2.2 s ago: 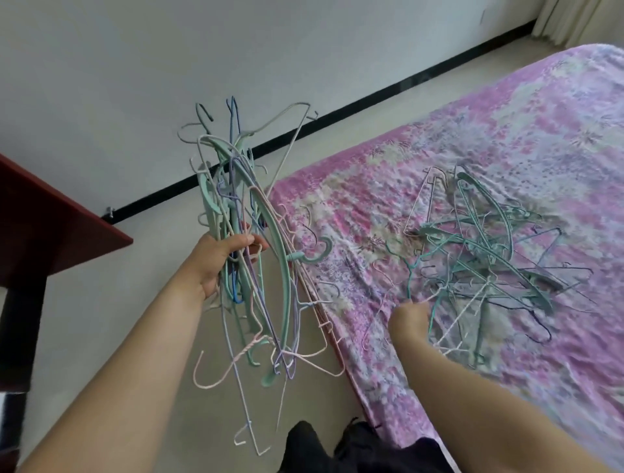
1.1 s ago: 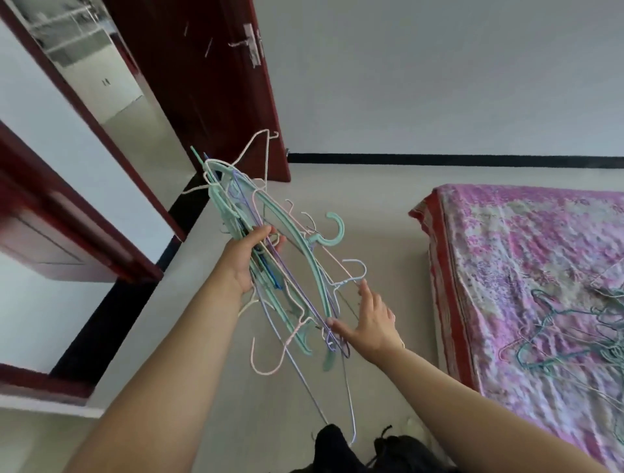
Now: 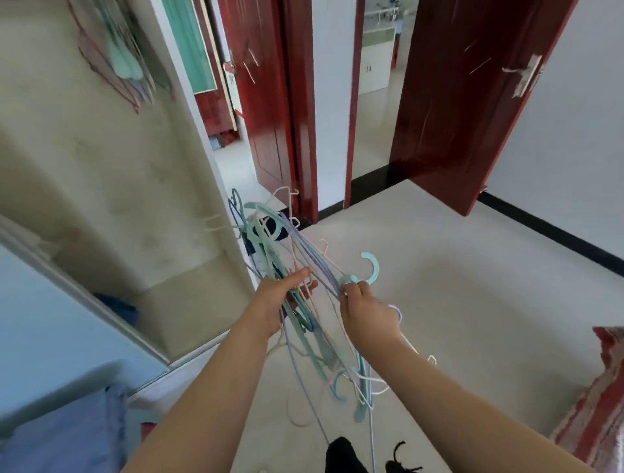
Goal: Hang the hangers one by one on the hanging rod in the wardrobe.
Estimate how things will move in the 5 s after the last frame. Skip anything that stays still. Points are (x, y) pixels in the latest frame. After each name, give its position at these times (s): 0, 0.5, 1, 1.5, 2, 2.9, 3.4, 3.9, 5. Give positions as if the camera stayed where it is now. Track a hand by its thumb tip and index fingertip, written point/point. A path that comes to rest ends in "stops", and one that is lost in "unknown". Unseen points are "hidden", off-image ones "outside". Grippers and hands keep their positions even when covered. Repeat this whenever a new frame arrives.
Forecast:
bunch of mixed hangers: (307, 293) (198, 292) (141, 306) (130, 303) (140, 294) (105, 294) (63, 280) (38, 282) (11, 285)
pink wire hanger: (366, 317) (267, 302) (201, 334) (207, 329) (198, 313) (166, 314) (128, 299) (123, 314) (101, 320)
cream wire hanger: (273, 219) (218, 230) (165, 240) (114, 250) (103, 246) (82, 237) (75, 224) (66, 224) (52, 218)
purple wire hanger: (327, 278) (242, 260) (166, 301) (172, 288) (166, 282) (108, 294) (69, 286) (45, 289) (21, 291)
left hand: (310, 270)/(308, 268) (201, 267)/(203, 269) (154, 297)/(151, 294) (136, 291)/(129, 288) (127, 270)/(142, 275) (103, 270)/(112, 268) (63, 256)/(75, 258) (14, 263)/(67, 264) outside/(44, 262)
right hand: (344, 301)/(348, 297) (244, 244)/(247, 247) (133, 236)/(144, 243) (141, 243)/(155, 256) (120, 225)/(122, 240) (117, 266)/(128, 254) (111, 229)/(137, 253) (93, 260)/(108, 266) (88, 266)/(87, 278)

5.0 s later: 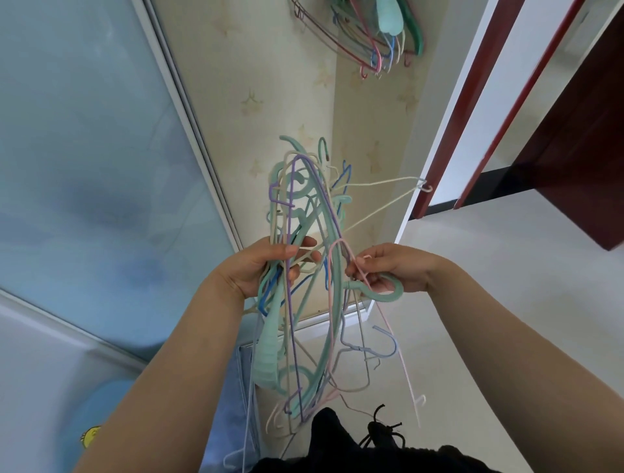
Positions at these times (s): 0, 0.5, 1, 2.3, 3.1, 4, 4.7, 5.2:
bunch of mixed hangers: (302, 273) (292, 278) (301, 268) (346, 253) (363, 254) (366, 262) (358, 233) (322, 222)
pink wire hanger: (371, 332) (365, 336) (391, 336) (398, 263) (407, 243) (418, 278) (481, 296) (409, 285)
cream wire hanger: (356, 205) (351, 206) (371, 181) (355, 190) (367, 195) (373, 209) (359, 174) hidden
purple wire hanger: (312, 283) (304, 288) (311, 278) (350, 252) (367, 253) (373, 266) (366, 237) (333, 221)
left hand: (299, 255)/(314, 248) (286, 260)/(310, 252) (288, 249)/(319, 239) (338, 214)/(335, 224) (346, 214)/(348, 221) (353, 220)/(356, 228) (346, 189)/(356, 193) (325, 184)/(323, 190)
right hand: (356, 263)/(348, 275) (370, 266)/(351, 284) (382, 249)/(357, 260) (414, 309)/(430, 252) (439, 278)/(439, 223) (443, 244)/(458, 247) (453, 251)/(457, 266) (409, 298)/(415, 300)

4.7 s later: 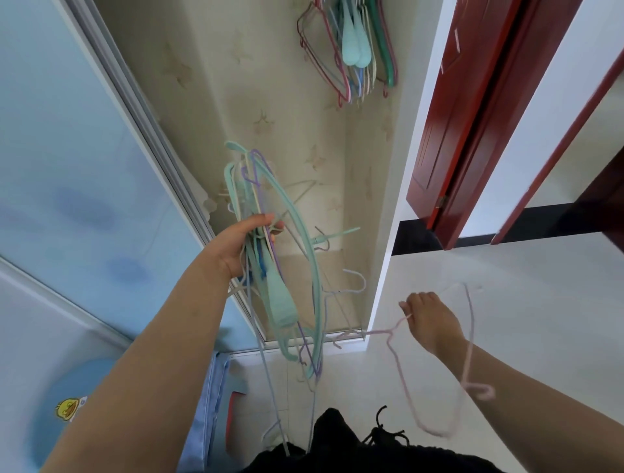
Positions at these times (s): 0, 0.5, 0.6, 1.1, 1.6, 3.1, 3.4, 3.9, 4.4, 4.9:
bunch of mixed hangers: (280, 263) (269, 246) (269, 239) (270, 215) (274, 212) (266, 210) (265, 206) (267, 194) (253, 203) (243, 168)
pink wire hanger: (429, 351) (361, 320) (352, 310) (318, 297) (323, 295) (313, 299) (311, 278) (318, 289) (306, 220) (261, 112)
purple wire hanger: (288, 268) (280, 246) (279, 240) (275, 220) (279, 217) (277, 213) (276, 210) (278, 194) (260, 197) (247, 156)
left hand: (274, 218)/(281, 223) (277, 209)/(275, 215) (280, 206)/(279, 212) (286, 193)/(285, 199) (289, 186)/(287, 191) (280, 188)/(274, 195) (279, 182)/(274, 188) (281, 183)/(273, 180) (258, 179)/(255, 188) (237, 137)/(239, 144)
right hand: (403, 295)/(413, 312) (361, 337)/(370, 340) (355, 341)/(364, 345) (334, 303)/(335, 304) (338, 274)/(343, 291) (326, 338)/(339, 348) (334, 315)/(348, 328) (355, 312)/(364, 332) (338, 235)/(335, 233) (308, 116)/(302, 104)

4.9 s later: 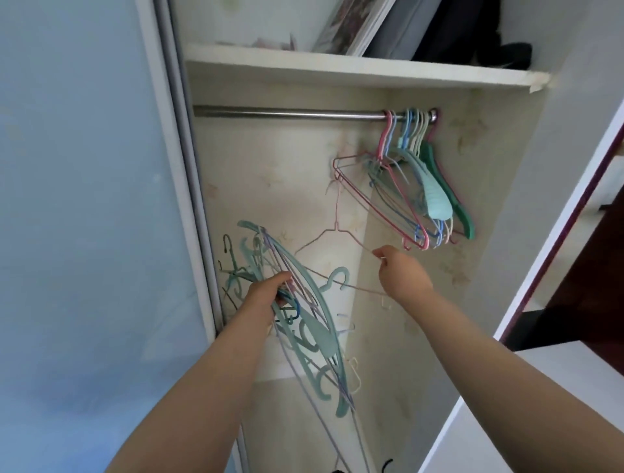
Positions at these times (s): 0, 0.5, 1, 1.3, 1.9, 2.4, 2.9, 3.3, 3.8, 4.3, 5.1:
bunch of mixed hangers: (297, 312) (299, 272) (301, 264) (306, 274) (321, 304) (331, 321) (340, 317) (343, 317) (346, 329) (346, 340) (325, 385)
pink wire hanger: (339, 258) (354, 260) (374, 184) (379, 195) stops
cream wire hanger: hidden hidden hidden hidden hidden hidden (300, 366) (333, 367) (328, 395) (320, 258) (356, 274)
purple wire hanger: (302, 297) (306, 263) (306, 254) (311, 264) (331, 300) (340, 297) (339, 287) (346, 297) hidden hidden hidden
left hand: (292, 275)/(293, 283) (298, 236)/(289, 243) (299, 226)/(291, 236) (302, 238)/(298, 247) (324, 270)/(318, 272) (330, 283)/(330, 284) (337, 285)/(338, 288) (345, 291)/(345, 295) (357, 313)/(360, 314) (371, 346)/(348, 325) (337, 402)/(340, 361)
right hand: (390, 264)/(376, 248) (404, 269)/(387, 252) (411, 204)/(400, 180) (412, 209)/(404, 198) (376, 296)/(394, 291) (377, 368)/(380, 347) (402, 346)/(396, 337) (400, 352)/(392, 338) (348, 304)/(354, 285) (395, 288)/(355, 313) (369, 293)/(358, 291)

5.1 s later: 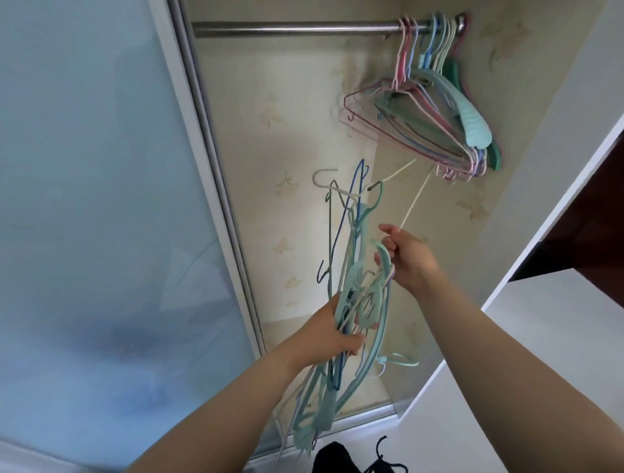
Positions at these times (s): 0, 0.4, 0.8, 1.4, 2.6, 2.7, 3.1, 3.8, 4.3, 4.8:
bunch of mixed hangers: (351, 322) (337, 329) (337, 338) (373, 362) (416, 431) (414, 431) (411, 428) (396, 415) (402, 418) (383, 424)
cream wire hanger: (375, 215) (365, 228) (365, 241) (398, 274) (422, 286) (422, 286) (383, 315) (446, 278) (412, 286) (417, 290)
left hand: (364, 336)/(365, 299) (346, 356)/(353, 322) (351, 368)/(347, 317) (380, 398)/(370, 347) (438, 460)/(433, 410) (437, 462)/(428, 420) (423, 462)/(428, 436) (395, 448)/(410, 428) (407, 465)/(415, 430) (390, 458)/(408, 431)
right hand: (389, 233)/(378, 232) (355, 276)/(353, 281) (359, 281)/(359, 286) (391, 313)/(386, 314) (425, 339)/(430, 337) (424, 338)/(431, 339) (425, 379)/(434, 376) (442, 344)/(441, 348) (434, 361)/(435, 364) (440, 373)/(432, 369)

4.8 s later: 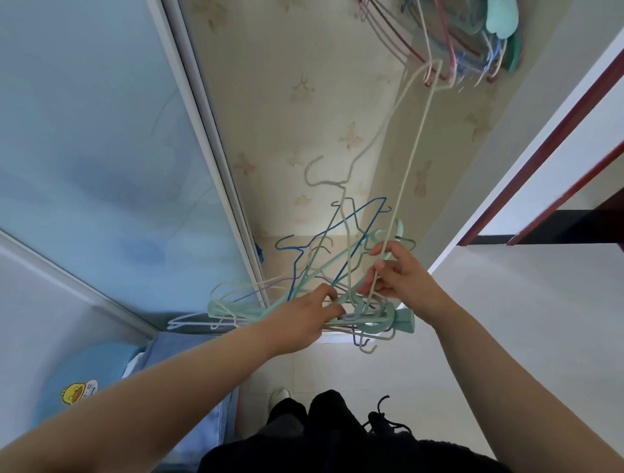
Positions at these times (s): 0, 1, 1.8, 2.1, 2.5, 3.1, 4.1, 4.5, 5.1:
bunch of mixed hangers: (322, 297) (330, 340) (342, 311) (345, 322) (332, 315) (311, 268) (323, 280) (322, 285) (309, 276)
cream wire hanger: (375, 185) (348, 260) (364, 204) (360, 215) (293, 328) (275, 298) (280, 295) (271, 304) (270, 295)
purple wire hanger: hidden hidden hidden hidden (347, 307) (324, 263) (339, 276) (366, 264) (400, 272)
white wire hanger: hidden hidden hidden hidden hidden (329, 269) (343, 279) (369, 260) (404, 277)
left hand: (319, 320)/(342, 308) (351, 353)/(350, 333) (352, 339)/(375, 311) (354, 341)/(373, 311) (352, 316)/(357, 278) (319, 216)/(324, 201) (316, 213)/(318, 216) (314, 229)/(319, 224) (293, 210)/(304, 212)
right hand: (377, 262)/(371, 258) (369, 283)/(365, 288) (378, 274)/(378, 267) (381, 262)/(366, 260) (380, 221)/(364, 252) (346, 283)/(342, 288) (332, 297)/(338, 272) (384, 258)/(369, 273) (435, 256)/(419, 260)

